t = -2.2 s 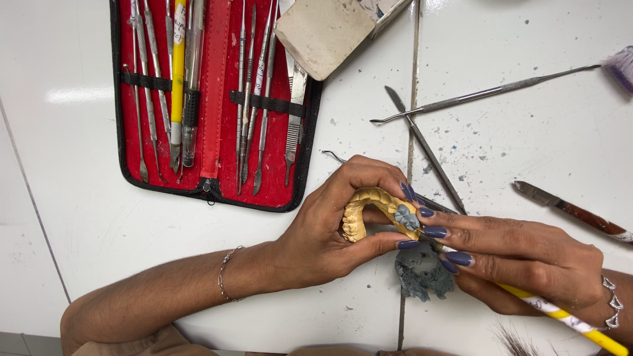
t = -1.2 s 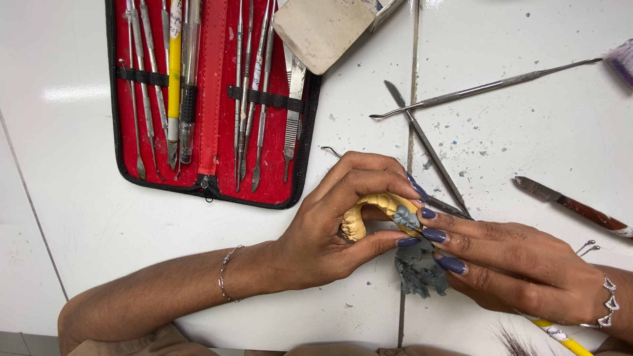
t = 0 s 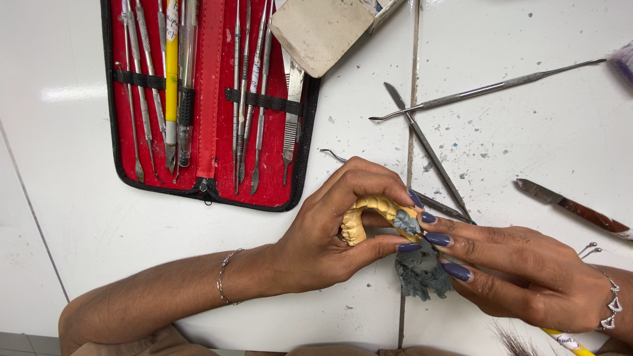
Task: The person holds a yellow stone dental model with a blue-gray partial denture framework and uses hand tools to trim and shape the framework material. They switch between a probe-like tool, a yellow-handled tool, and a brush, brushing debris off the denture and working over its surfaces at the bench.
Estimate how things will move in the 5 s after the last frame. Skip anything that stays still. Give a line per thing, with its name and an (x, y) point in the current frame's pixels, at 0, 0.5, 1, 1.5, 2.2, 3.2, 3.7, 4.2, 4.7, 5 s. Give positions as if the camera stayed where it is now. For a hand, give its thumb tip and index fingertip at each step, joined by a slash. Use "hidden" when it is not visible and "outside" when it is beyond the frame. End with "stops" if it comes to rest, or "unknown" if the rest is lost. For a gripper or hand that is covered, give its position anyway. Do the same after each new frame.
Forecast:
yellow dental model with blue-gray teeth: (378, 211) (377, 212) (383, 210) (430, 203) (397, 215) (405, 217) (414, 234) (423, 231) (423, 230) (429, 222)
yellow-handled craft knife: (549, 331) (547, 331) (525, 212) (465, 192) stops
purple toothbrush: (622, 63) (622, 63) (622, 63) outside (562, 209) outside (551, 230) (590, 226) outside outside
left hand: (403, 246)/(404, 201) (404, 248)/(398, 204) (404, 247)/(404, 194) (424, 257)/(444, 181) (398, 278)/(414, 164) (395, 259)/(434, 196) (403, 289)/(447, 191) (407, 290)/(445, 182) (404, 282)/(433, 198) (410, 282)/(444, 178)
right hand: (460, 290)/(453, 270) (466, 290)/(462, 274) (496, 180)/(487, 170) outside (617, 231)/(567, 191) outside/(627, 208) (572, 228)/(554, 219) (607, 218)/(594, 207) outside outside

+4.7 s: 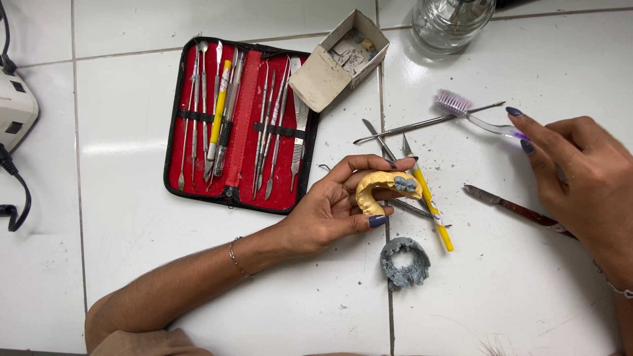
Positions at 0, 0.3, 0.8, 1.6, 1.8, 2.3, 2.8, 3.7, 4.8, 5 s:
yellow dental model with blue-gray teeth: (384, 188) (387, 183) (369, 195) (370, 197) (372, 185) (342, 165) (339, 174) (351, 177) (351, 182) (354, 183)
purple toothbrush: (509, 131) (512, 130) (494, 125) stops
double-ended metal wax probe: (430, 122) (430, 122) (430, 122) (430, 122) (430, 122) (427, 124) (507, 72) (523, 69) (583, 29) (580, 29)
left hand: (375, 226)/(388, 167) (376, 219)/(396, 159) (366, 222)/(395, 162) (368, 231)/(395, 173) (364, 189)/(383, 154) (318, 145)/(362, 137) (309, 154)/(359, 157) (326, 160)/(382, 156) (329, 153)/(382, 155) (329, 152)/(384, 154)
right hand: (532, 149)/(520, 120) (530, 149)/(523, 124) (513, 301)/(511, 284) (505, 308)/(501, 293) (503, 300)/(498, 285) (448, 152)/(445, 127) (460, 109)/(476, 88) (541, 81)/(534, 57) (587, 43)/(578, 26) (583, 39)/(577, 22)

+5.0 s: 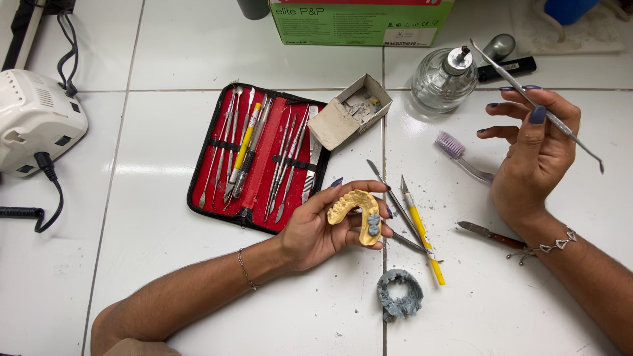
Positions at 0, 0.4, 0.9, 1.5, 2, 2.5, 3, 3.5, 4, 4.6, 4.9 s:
double-ended metal wax probe: (538, 105) (530, 100) (530, 105) (528, 108) (524, 108) (515, 110) (421, 180) (379, 192) (377, 198) (391, 214) (386, 210)
left hand: (339, 182)/(384, 188) (346, 191)/(390, 184) (337, 180)/(384, 172) (337, 177)/(381, 174) (337, 178)/(382, 175) (343, 193)/(384, 174) (334, 186)/(370, 173) (341, 190)/(378, 186) (343, 192)/(376, 189) stops
right hand: (533, 113)/(530, 101) (528, 113)/(528, 83) (522, 114)/(522, 99) (520, 116)/(519, 98) (517, 117)/(514, 99) (511, 118)/(511, 101) (459, 209)/(450, 199) (426, 229)/(413, 217) (420, 239)/(405, 224) (419, 239)/(419, 252) (419, 239)/(416, 245)

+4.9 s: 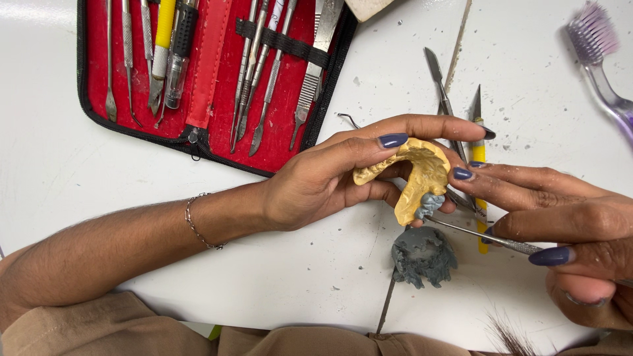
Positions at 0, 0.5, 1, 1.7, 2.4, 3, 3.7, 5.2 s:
double-ended metal wax probe: (539, 251) (537, 249) (537, 249) (533, 250) (534, 244) (529, 246) (525, 249) (532, 253)
right hand: (537, 263)/(517, 260) (536, 265)/(514, 262) (517, 290)/(517, 269) (507, 298)/(506, 269) (515, 285)/(495, 247) (528, 288)/(497, 259) (513, 269)/(484, 252) (527, 290)/(501, 252)

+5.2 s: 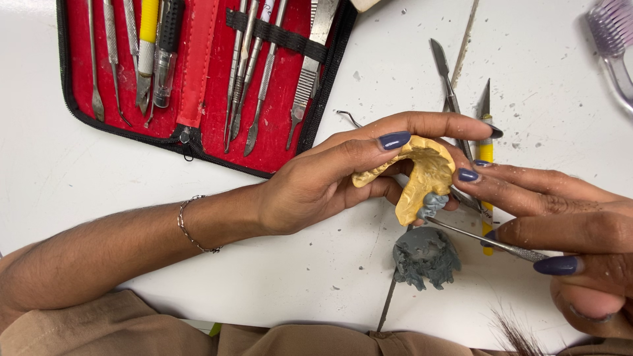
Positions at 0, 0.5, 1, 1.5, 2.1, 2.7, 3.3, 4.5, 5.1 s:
yellow dental model with blue-gray teeth: (414, 170) (414, 169) (414, 169) (415, 170) (414, 170) (414, 170) (414, 169) (431, 176) (458, 194)
double-ended metal wax probe: (539, 258) (540, 253) (540, 245) (538, 249) (540, 247) (540, 247) (544, 248) hidden outside
left hand: (392, 146)/(455, 134) (391, 144)/(455, 131) (392, 144)/(452, 132) (392, 146)/(452, 131) (392, 146)/(452, 130) (390, 144)/(451, 131) (390, 144)/(453, 131) (410, 137)/(485, 126) (434, 230)/(477, 147)
right hand: (534, 297)/(506, 256) (517, 289)/(497, 257) (557, 265)/(495, 242) (542, 278)/(507, 261) (548, 281)/(506, 263) (542, 282)/(505, 262) (552, 265)/(507, 245) outside outside

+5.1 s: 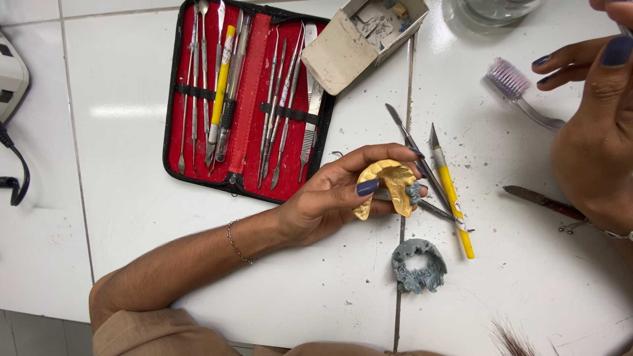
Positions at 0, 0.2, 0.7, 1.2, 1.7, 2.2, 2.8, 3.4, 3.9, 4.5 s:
yellow dental model with blue-gray teeth: (389, 183) (392, 188) (390, 181) (384, 184) (384, 182) (386, 181) (364, 161) (367, 166) (369, 167) (386, 164)
double-ended metal wax probe: (623, 29) outside outside hidden hidden hidden (506, 158) (467, 157) (464, 163) hidden
left hand: (367, 197)/(405, 159) (370, 207)/(407, 163) (369, 168)/(417, 135) (361, 155)/(418, 148) (360, 158)/(411, 154) (360, 177)/(407, 153) (339, 153)/(383, 127) (338, 162)/(380, 131) (342, 164)/(383, 133) (364, 161)/(402, 117)
right hand: (603, 59)/(592, 24) (609, 55)/(602, 21) (619, 61)/(613, 21) (604, 70)/(552, 82) (602, 63)/(549, 83) (593, 60)/(544, 82) (471, 189)/(465, 215) (447, 183)/(444, 191) (448, 178)/(445, 196) (629, 62)/(588, 65)

